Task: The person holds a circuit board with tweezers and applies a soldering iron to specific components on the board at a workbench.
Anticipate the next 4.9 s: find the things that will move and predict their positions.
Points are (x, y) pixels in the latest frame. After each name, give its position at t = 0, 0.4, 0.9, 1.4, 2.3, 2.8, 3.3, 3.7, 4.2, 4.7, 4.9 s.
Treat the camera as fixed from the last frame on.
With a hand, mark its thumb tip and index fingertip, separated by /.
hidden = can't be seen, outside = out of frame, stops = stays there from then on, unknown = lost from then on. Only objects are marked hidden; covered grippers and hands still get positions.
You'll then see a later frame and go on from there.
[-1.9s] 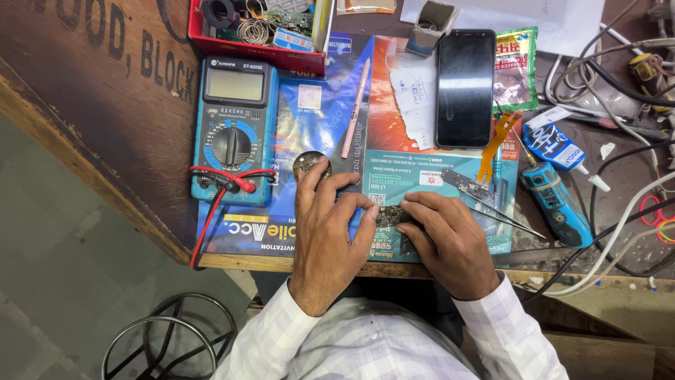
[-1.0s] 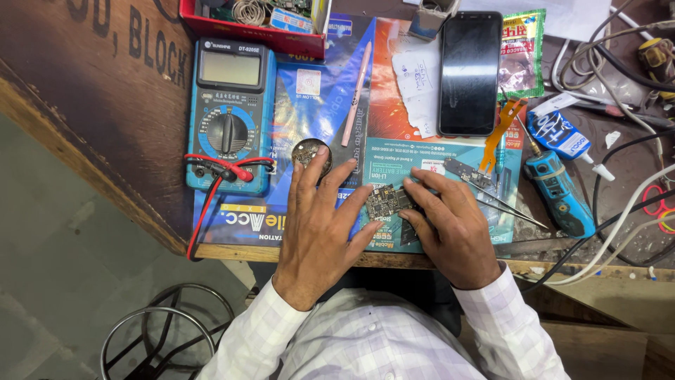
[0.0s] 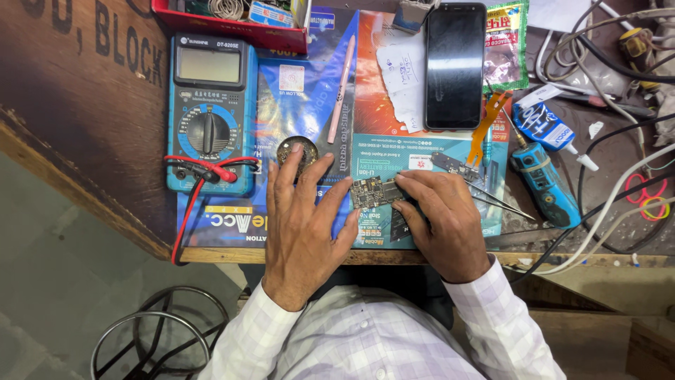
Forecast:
metal tweezers: (498, 204) (498, 204) (498, 204) (498, 204) (498, 204) (471, 190) (490, 202) (465, 210) outside (195, 9) outside
coil of solder wire: (226, 7) (226, 7) (226, 7) (226, 7) (226, 7) (226, 7) (226, 7) (226, 7) (226, 7) (226, 7) outside
left hand: (355, 214)/(346, 182) (353, 216)/(344, 182) (354, 215)/(344, 181) (355, 215)/(346, 184) (354, 215)/(350, 183) (352, 211)/(347, 186) (392, 218)/(381, 178) (311, 215)/(284, 183) (296, 236)/(273, 204) (310, 239)/(288, 207) (304, 243)/(268, 210)
right hand: (398, 203)/(402, 178) (399, 204)/(405, 179) (400, 204)/(405, 176) (400, 201)/(404, 175) (397, 222)/(383, 203) (461, 205)/(465, 194) (490, 208)/(497, 199) (464, 219)/(487, 192) outside outside outside

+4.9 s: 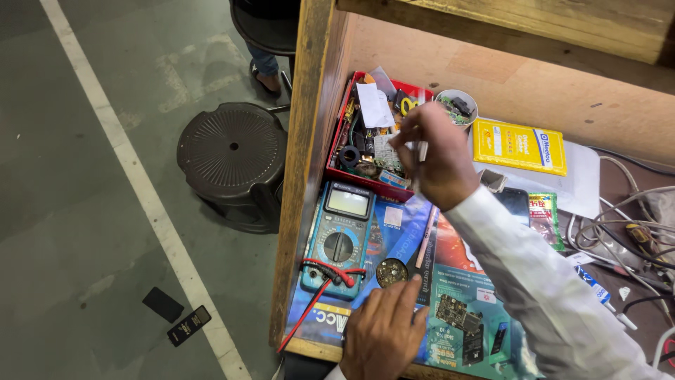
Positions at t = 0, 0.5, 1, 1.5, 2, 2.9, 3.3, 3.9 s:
metal tweezers: (416, 160) (585, 335) (573, 366) outside outside outside outside (597, 367)
coil of solder wire: (406, 148) (483, 290) (438, 371) (407, 351) (445, 368) outside outside outside
left hand: (427, 310)/(414, 277) (511, 309)/(509, 281) (458, 312)/(476, 326) (418, 299)/(433, 311) (499, 362)/(494, 346) outside/(483, 369) outside/(487, 372) (475, 374)/(473, 362)
right hand: (391, 145)/(404, 130) (518, 301)/(547, 282) (533, 339)/(546, 331) (497, 379)/(504, 366) (499, 368)/(514, 363) outside/(505, 367) outside/(515, 372) (577, 361)/(584, 343)

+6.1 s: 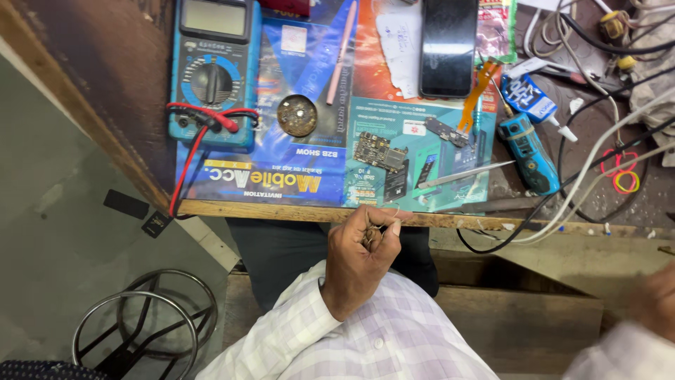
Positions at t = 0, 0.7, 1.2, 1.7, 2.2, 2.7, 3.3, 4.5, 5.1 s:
coil of solder wire: (371, 236) (381, 248) (380, 250) (381, 248) (378, 249) (378, 249) (350, 236) (314, 167) (330, 173)
blue-handled wire cutters: hidden (422, 243) (420, 245) (422, 245) (637, 195) (609, 199) stops
left hand: (397, 228)/(392, 230) (406, 239)/(400, 238) (408, 242)/(402, 240) (410, 241)/(406, 239) (407, 237)/(405, 232) (402, 240)/(398, 231) (356, 230)/(337, 186) (355, 177)/(349, 173) (362, 173)/(357, 167)
right hand: (624, 257)/(614, 237) (428, 249)/(417, 248) (423, 249)/(417, 245) (426, 248)/(422, 261) (634, 196)/(641, 196) (425, 241)/(421, 227) (403, 237)/(405, 232) (389, 175)/(394, 133) (376, 187)/(390, 150)

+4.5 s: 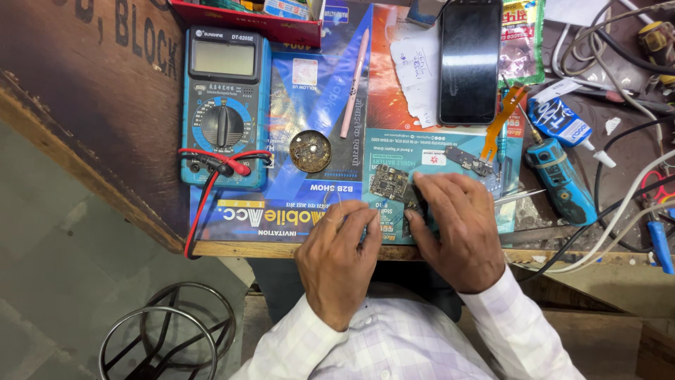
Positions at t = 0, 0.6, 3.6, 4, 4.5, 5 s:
small phone circuit board: (394, 187) (394, 194) (352, 214) (349, 222) stops
coil of solder wire: (332, 208) (349, 212) (294, 255) (206, 244) (206, 230) (221, 238)
yellow soldering iron: hidden hidden hidden (389, 255) (352, 228) (460, 227)
left hand: (376, 219)/(370, 214) (384, 211)/(379, 205) (343, 238)/(335, 234) (244, 236)/(234, 236) (235, 231)/(226, 236) (258, 230)/(252, 226)
right hand: (413, 213)/(419, 173) (398, 222)/(414, 187) (673, 265)/outside (371, 251)/(377, 225) (331, 225)/(334, 204) (489, 217)/(455, 214)

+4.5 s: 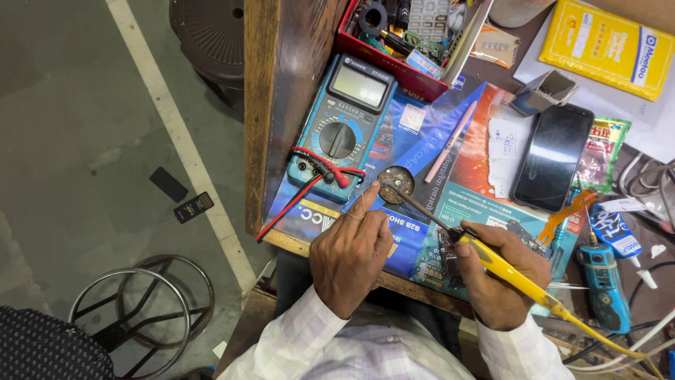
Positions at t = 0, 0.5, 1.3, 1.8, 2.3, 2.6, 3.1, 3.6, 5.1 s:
small phone circuit board: (449, 251) (449, 251) (466, 243) stops
coil of solder wire: (356, 210) (370, 221) (433, 252) stops
yellow soldering iron: (483, 253) (561, 287) (594, 339) (569, 334) (564, 335) (558, 341) (544, 343) stops
left hand: (380, 220)/(376, 220) (405, 225)/(404, 220) (462, 262)/(463, 257) (459, 260)/(461, 250) (458, 258)/(460, 249) (457, 258)/(459, 250) (456, 259)/(457, 250) stops
right hand: (461, 245)/(469, 228) (596, 286)/(557, 275) (608, 348)/(582, 322) (578, 338)/(575, 314) (565, 333)/(560, 313) (553, 340)/(550, 318) (536, 338)/(542, 323) stops

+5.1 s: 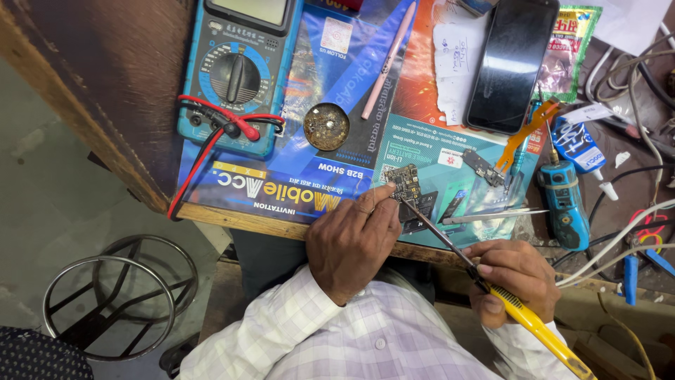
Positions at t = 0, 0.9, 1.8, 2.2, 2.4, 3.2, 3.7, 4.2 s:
right hand: (483, 287)/(492, 265) (486, 286)/(495, 264) (487, 285)/(496, 263) (489, 287)/(498, 264) (485, 285)/(494, 262) (503, 294)/(503, 267) (487, 285)/(493, 264) (483, 286)/(491, 267)

